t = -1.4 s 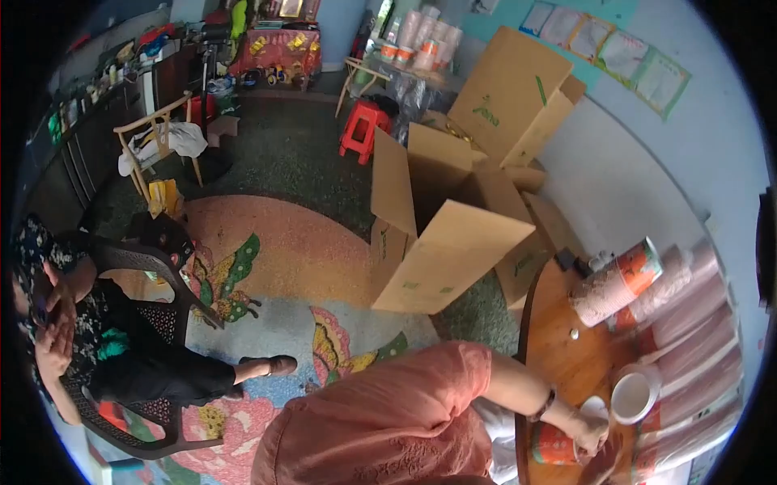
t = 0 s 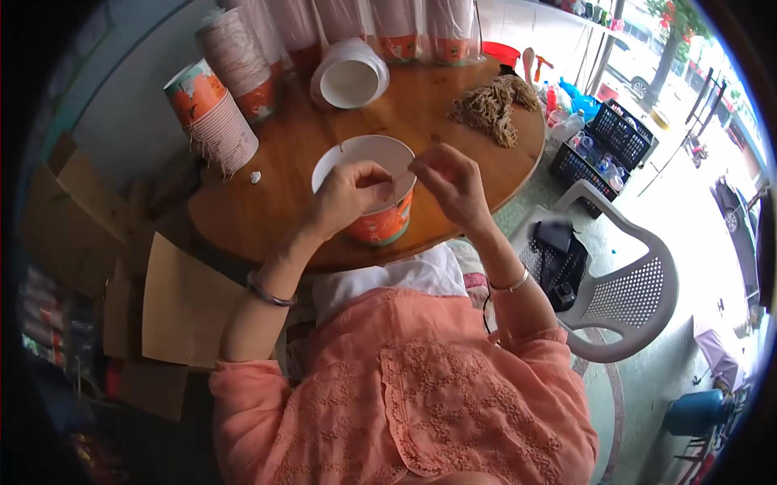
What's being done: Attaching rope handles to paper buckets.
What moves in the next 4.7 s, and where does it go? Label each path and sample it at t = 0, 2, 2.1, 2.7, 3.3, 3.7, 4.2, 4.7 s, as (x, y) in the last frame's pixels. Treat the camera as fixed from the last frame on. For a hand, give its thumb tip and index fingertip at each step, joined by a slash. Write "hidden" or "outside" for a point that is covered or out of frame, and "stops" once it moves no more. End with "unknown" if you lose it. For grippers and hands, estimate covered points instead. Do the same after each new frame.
orange paper bucket: (368, 194) (380, 212) stops
piece of tan twine: (402, 176) (386, 189) (386, 188) (395, 193) (392, 198) (391, 195) (395, 190) (390, 193)
left hand: (395, 186)/(394, 185) (383, 189)/(383, 186) (384, 190)/(384, 186) (389, 196)/(391, 189) (388, 192)/(387, 179) (383, 184)/(389, 170) (389, 192)/(392, 177) (383, 218)/(387, 212)
right hand: (418, 169)/(420, 167) (397, 199)/(399, 191) (397, 199)/(399, 191) (409, 200)/(407, 188) (403, 196)/(410, 186) (404, 198)/(401, 177) (412, 191)/(410, 179) (403, 181)/(396, 177)

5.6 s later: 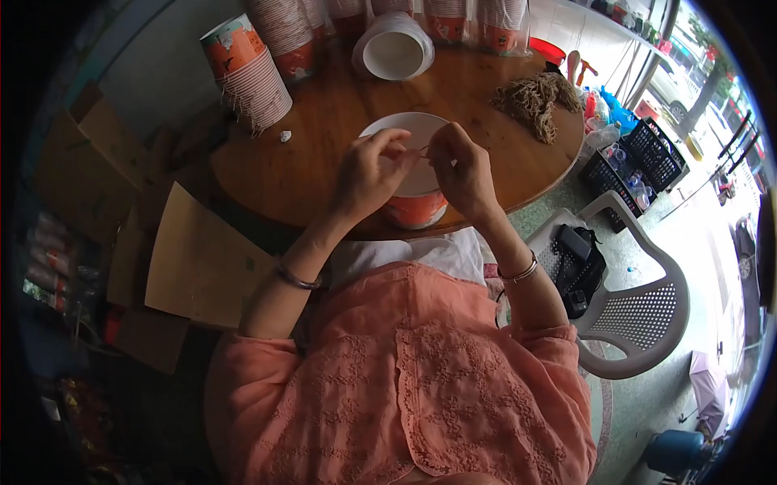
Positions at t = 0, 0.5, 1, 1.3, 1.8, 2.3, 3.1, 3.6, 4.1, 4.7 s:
orange paper bucket: (410, 172) (411, 176) (431, 172) (426, 166) (428, 168) (425, 170) (421, 158) (400, 131) (231, 23) (221, 54)
piece of tan twine: (416, 152) (420, 158) (440, 147) (463, 154) (429, 183) (436, 180) (432, 162) (410, 127) (210, 77) (217, 107)
left hand: (407, 152)/(406, 145) (413, 157)/(410, 161) (405, 175)/(401, 178) (411, 181)/(409, 180) (413, 179)/(412, 177) (418, 186)/(416, 177) (402, 180)/(406, 171) (361, 131)/(362, 125) (199, 53)/(199, 52) (205, 79)/(207, 81)
right hand: (438, 142)/(438, 146) (434, 150)/(436, 143) (485, 117)/(485, 113) (469, 136)/(462, 125) (430, 178)/(425, 176) (429, 164)/(429, 162) (474, 160)/(473, 148) (452, 204)/(444, 181) (418, 136)/(408, 125) outside

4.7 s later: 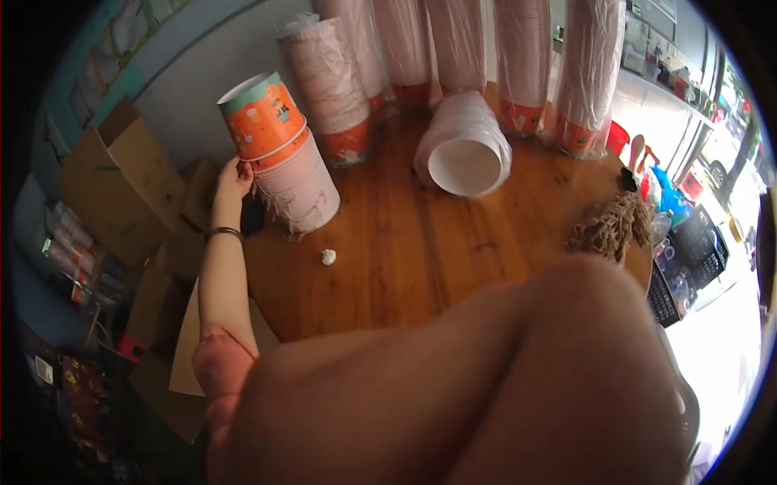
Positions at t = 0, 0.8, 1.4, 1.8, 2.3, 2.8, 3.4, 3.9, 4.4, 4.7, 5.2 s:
orange paper bucket: (465, 166) (465, 166) (465, 166) (465, 166) (465, 166) (465, 166) (465, 166) (469, 168) (465, 170) (438, 240) (424, 271)
left hand: (242, 145)/(244, 148) (407, 249)/(412, 249) (410, 209)/(396, 211) (417, 211)/(392, 219) (416, 210)/(391, 219) (417, 212)/(393, 219) (414, 210)/(394, 214) (438, 163)/(430, 159) (434, 166)/(426, 165) (400, 229)/(394, 223) (381, 253)/(391, 233)
right hand: (523, 208)/(456, 250) outside (315, 397)/(326, 379) (331, 369)/(334, 350) (323, 351)/(338, 321) (341, 358)/(333, 324) (384, 303)/(383, 283) (500, 164)/(510, 160) (501, 161)/(508, 162) (523, 246)/(528, 235) (604, 255)/(603, 254)

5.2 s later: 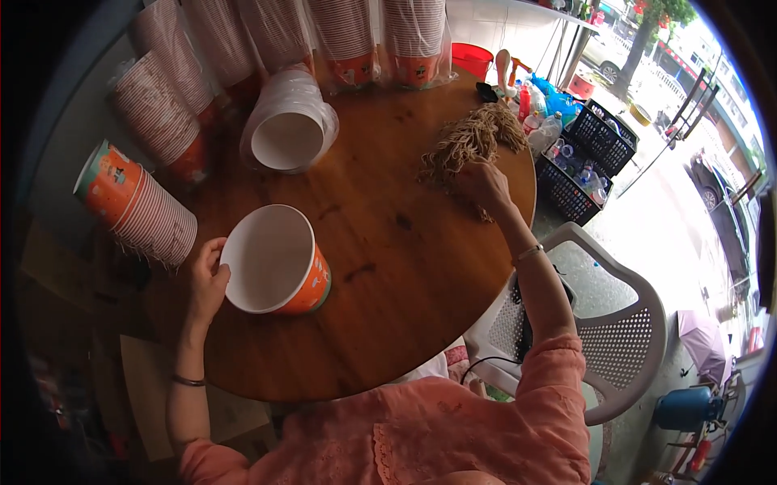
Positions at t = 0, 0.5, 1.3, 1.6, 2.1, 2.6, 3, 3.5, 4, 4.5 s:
orange paper bucket: (278, 261) (273, 264) (273, 264) (273, 264) (273, 264) (273, 264) (296, 276) (284, 354) (276, 357) (261, 362)
piece of tan twine: hidden (455, 187) (368, 307) (369, 323) (356, 359) (390, 313) (403, 299) (376, 367) (372, 364) (380, 331)
left hand: (227, 263)/(230, 240) (247, 294)/(247, 274) (300, 348)/(307, 357) (304, 362)/(305, 362) (328, 353)/(329, 354) (350, 271)/(336, 247) (297, 296)/(287, 293) (302, 391)/(293, 384) (301, 389)/(292, 386) (315, 372)/(303, 366)
right hand: (467, 173)/(468, 173) (438, 212)/(436, 208) (316, 354)/(308, 346) (328, 364)/(322, 358) (355, 339)/(359, 335) (398, 255)/(395, 261) (349, 280)/(347, 278) (315, 381)/(319, 380) (313, 378)/(316, 376) (318, 349)/(318, 343)

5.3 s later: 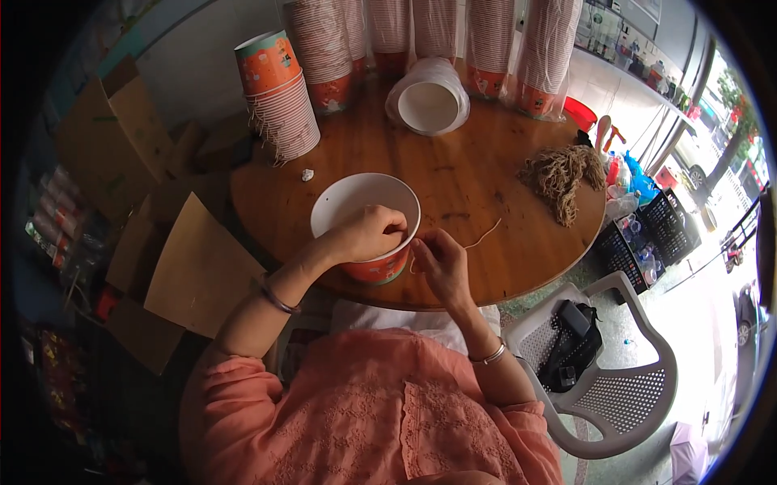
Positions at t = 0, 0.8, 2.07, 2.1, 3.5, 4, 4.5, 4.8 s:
orange paper bucket: (367, 226) (381, 232) stops
piece of tan twine: (469, 245) (404, 218) (410, 210) (412, 209) (438, 250) (438, 253) stops
left hand: (402, 236)/(406, 234) (382, 192)/(380, 188) (403, 196)/(407, 202) (407, 198)/(411, 203) (440, 227)/(442, 235) (445, 231)/(444, 237) (427, 231)/(428, 232) (433, 218)/(440, 219)
right hand: (421, 240)/(420, 241) (411, 228)/(410, 229) (462, 249)/(463, 244) (464, 247)/(466, 242) (460, 232)/(459, 224) (456, 230)/(455, 221) (472, 230)/(472, 223) (441, 219)/(440, 215)

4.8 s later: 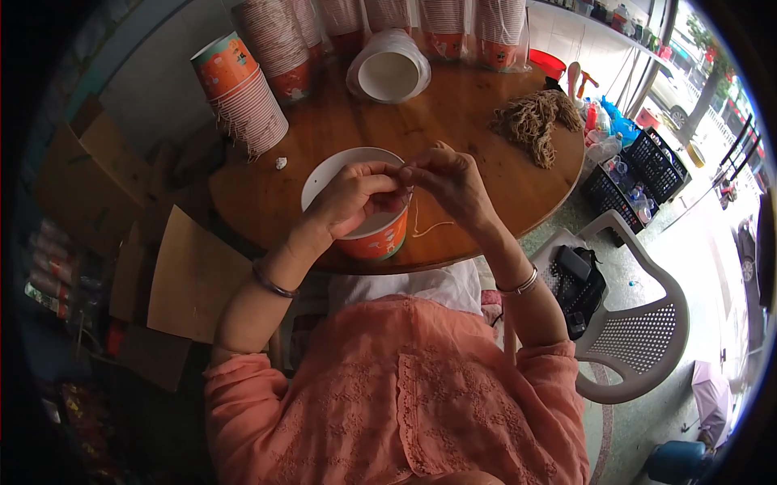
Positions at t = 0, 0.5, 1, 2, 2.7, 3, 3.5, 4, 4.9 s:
orange paper bucket: (361, 204) (361, 204) (361, 204) (361, 204) (361, 204) (355, 197) (351, 182) (377, 169) (378, 170)
piece of tan twine: (415, 212) (411, 214) (416, 212) (407, 216) (420, 193) (423, 189) (417, 198) (447, 147) (434, 172)
left hand: (401, 175)/(409, 175) (399, 175)/(406, 176) (406, 185)/(405, 184) (399, 179)/(410, 182) (397, 195)/(395, 194) (393, 191)/(393, 191) (407, 177)/(404, 169) (399, 189)/(391, 192) (381, 193)/(389, 187)
right hand: (408, 174)/(408, 171) (411, 185)/(415, 189) (417, 185)/(417, 183) (418, 187)/(415, 183) (444, 166)/(437, 180) (444, 167)/(438, 182) (421, 149)/(418, 154) (472, 108)/(470, 91) (479, 153)/(467, 148)

